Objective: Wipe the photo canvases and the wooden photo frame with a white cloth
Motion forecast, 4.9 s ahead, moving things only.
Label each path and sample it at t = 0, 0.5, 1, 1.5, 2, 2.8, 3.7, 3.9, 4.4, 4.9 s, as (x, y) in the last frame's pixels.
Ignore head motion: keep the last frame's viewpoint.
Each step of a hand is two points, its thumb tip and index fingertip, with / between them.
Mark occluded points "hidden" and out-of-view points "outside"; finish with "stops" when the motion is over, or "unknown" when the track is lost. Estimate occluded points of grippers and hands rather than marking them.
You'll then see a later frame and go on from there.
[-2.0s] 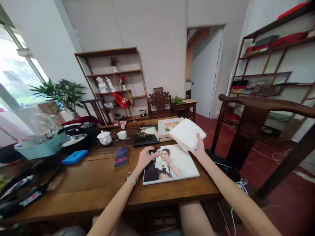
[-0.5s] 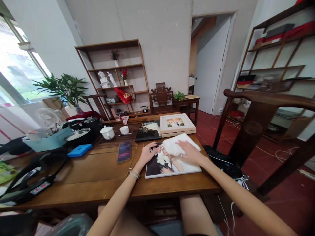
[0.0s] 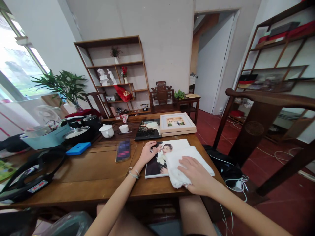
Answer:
white folded cloth: (187, 166) (184, 144) (177, 159) (185, 154) (182, 142) (179, 146) (168, 158) (165, 166) (181, 144) (179, 157)
left hand: (158, 149)/(158, 144) (158, 153)/(157, 146) (159, 156)/(158, 147) (159, 154)/(158, 146) (159, 155)/(158, 146) (154, 150)/(158, 146) (154, 150)/(157, 146) (154, 151)/(157, 146) (159, 154)/(158, 147) (159, 154)/(158, 146)
right hand: (186, 181)/(178, 169) (179, 153)/(175, 146) (184, 170)/(173, 161) (185, 168)/(176, 157) (179, 151)/(173, 141) (170, 156)/(168, 147) (155, 172)/(154, 158) (153, 183)/(151, 165) (174, 153)/(169, 143) (179, 170)/(169, 157)

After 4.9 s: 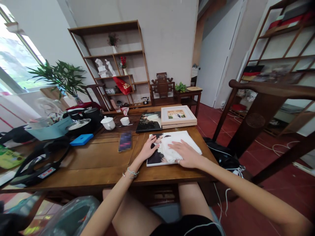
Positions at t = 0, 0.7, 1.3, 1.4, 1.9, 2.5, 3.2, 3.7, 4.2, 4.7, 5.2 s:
white folded cloth: (178, 148) (187, 148) (187, 151) (188, 150) (187, 135) (188, 142) (185, 137) (185, 133) (186, 139) (184, 135) (184, 141)
right hand: (178, 159)/(169, 148) (189, 161)/(176, 149) (189, 167)/(175, 153) (189, 165)/(175, 151) (183, 146)/(176, 135) (186, 153)/(176, 141) (183, 148)/(174, 137) (183, 145)/(174, 135) (183, 149)/(174, 138) (180, 147)/(173, 136) (182, 153)/(173, 142)

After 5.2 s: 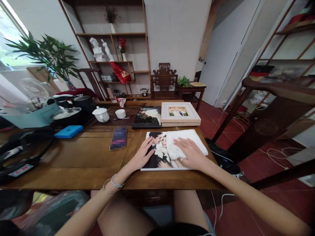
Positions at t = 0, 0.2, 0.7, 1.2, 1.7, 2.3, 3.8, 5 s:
white folded cloth: (186, 144) (186, 137) (182, 151) (182, 145) (180, 139) (176, 147) (168, 134) (190, 138)
right hand: (182, 157)/(173, 143) (181, 148)/(174, 136) (176, 166)/(169, 151) (172, 162)/(167, 148) (169, 149)/(168, 138) (170, 160)/(164, 148) (161, 138)/(161, 139) (179, 147)/(178, 138)

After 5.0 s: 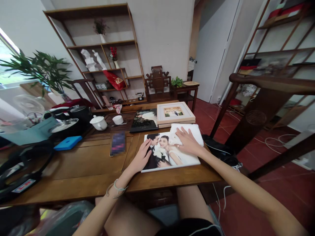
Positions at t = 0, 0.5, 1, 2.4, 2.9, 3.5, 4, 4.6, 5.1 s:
white folded cloth: (186, 136) (185, 146) (178, 157) (164, 158) (177, 141) (174, 162) (184, 137) (182, 139) (177, 156)
right hand: (176, 146)/(175, 137) (180, 158)/(173, 146) (176, 177)/(165, 165) (150, 179)/(148, 158) (172, 153)/(164, 140) (176, 181)/(160, 165) (180, 148)/(173, 140) (178, 150)/(170, 139) (179, 175)/(165, 159)

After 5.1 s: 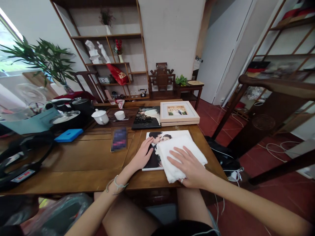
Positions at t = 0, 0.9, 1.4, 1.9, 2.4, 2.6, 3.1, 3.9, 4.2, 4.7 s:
white folded cloth: (180, 157) (178, 141) (188, 139) (181, 155) (170, 141) (166, 159) (167, 156) (156, 134) (175, 133) (177, 160)
right hand: (181, 176)/(168, 158) (173, 159)/(164, 145) (182, 150)/(176, 138) (179, 173)/(168, 156) (159, 155)/(157, 144) (152, 177)/(151, 158) (153, 173)/(153, 157) (149, 132)/(152, 135) (170, 135)/(170, 134) (171, 179)/(163, 164)

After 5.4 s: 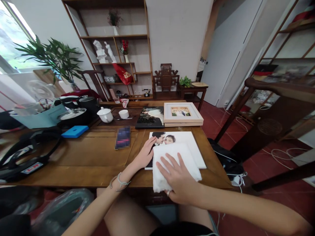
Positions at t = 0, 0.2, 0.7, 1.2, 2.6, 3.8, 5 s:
white folded cloth: (175, 165) (183, 146) (171, 149) (183, 137) (176, 154) (187, 136) (186, 163)
right hand: (166, 187)/(157, 163) (175, 159)/(170, 144) (160, 168)/(156, 149) (171, 147)/(170, 135) (170, 171)/(162, 154) (183, 147)/(176, 136) (185, 181)/(173, 166)

